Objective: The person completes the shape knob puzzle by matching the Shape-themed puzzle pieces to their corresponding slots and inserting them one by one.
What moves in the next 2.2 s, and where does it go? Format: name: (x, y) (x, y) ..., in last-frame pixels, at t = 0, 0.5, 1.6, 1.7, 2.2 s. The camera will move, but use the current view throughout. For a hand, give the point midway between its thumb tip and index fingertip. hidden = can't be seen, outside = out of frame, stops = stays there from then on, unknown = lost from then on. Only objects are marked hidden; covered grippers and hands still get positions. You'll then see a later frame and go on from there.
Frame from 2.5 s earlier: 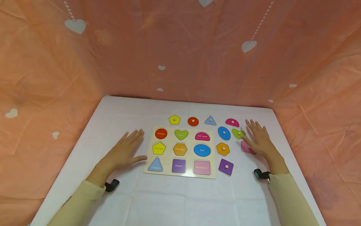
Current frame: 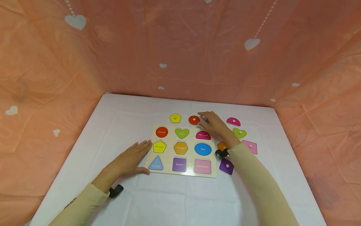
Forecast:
red circle knob puzzle piece: (194, 120) (194, 120) (194, 119) (193, 120) (186, 120)
right hand: (196, 119) (191, 120) (191, 120) (191, 119) (185, 120)

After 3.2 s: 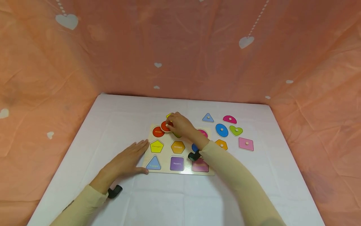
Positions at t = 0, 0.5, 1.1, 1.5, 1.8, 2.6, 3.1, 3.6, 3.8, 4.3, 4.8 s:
red circle knob puzzle piece: (166, 126) (161, 128) (158, 131) stops
right hand: (164, 126) (159, 128) (155, 130) (155, 130) (155, 130) (155, 130) (155, 130) (161, 126) (168, 125) (186, 123) (202, 124)

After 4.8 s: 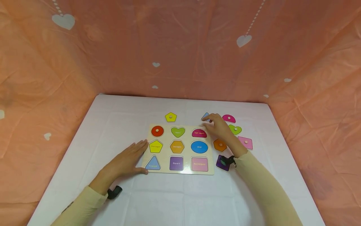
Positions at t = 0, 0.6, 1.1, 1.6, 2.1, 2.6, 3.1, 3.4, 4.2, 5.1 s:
green heart knob puzzle piece: (235, 129) (235, 129) (235, 129) (234, 129) (234, 129) (234, 129) (232, 127) (228, 125) (211, 125) (190, 126)
right hand: (201, 123) (220, 125) (232, 126) (234, 128) (234, 130) (234, 130) (233, 127) (228, 125) (211, 125) (190, 126)

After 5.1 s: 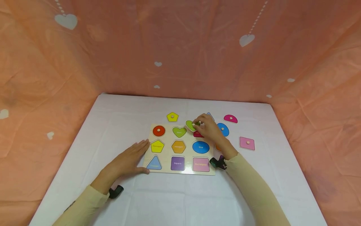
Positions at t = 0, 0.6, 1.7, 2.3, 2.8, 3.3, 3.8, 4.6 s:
green heart knob puzzle piece: (192, 126) (181, 129) stops
right hand: (191, 126) (180, 129) (177, 131) (177, 131) (176, 132) (177, 131) (188, 125) (209, 120)

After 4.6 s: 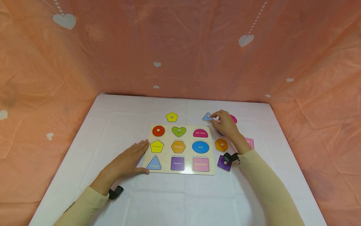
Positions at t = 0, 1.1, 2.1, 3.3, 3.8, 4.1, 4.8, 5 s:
magenta semicircle knob puzzle piece: (233, 119) (230, 118) (229, 118) (227, 117) (219, 119) (214, 121) (205, 127) (203, 129)
right hand: (209, 120) (227, 117) (229, 118) (226, 118) (217, 120) (212, 122) (203, 128) (202, 130)

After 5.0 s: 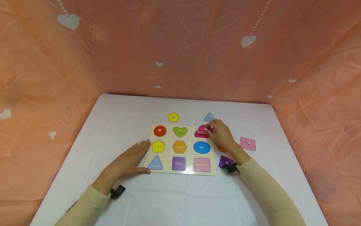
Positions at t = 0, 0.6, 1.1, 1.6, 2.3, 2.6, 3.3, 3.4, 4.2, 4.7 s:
right hand: (203, 130) (200, 132) (199, 133) (199, 133) (199, 133) (199, 133) (190, 128) (189, 127) (180, 121) unknown

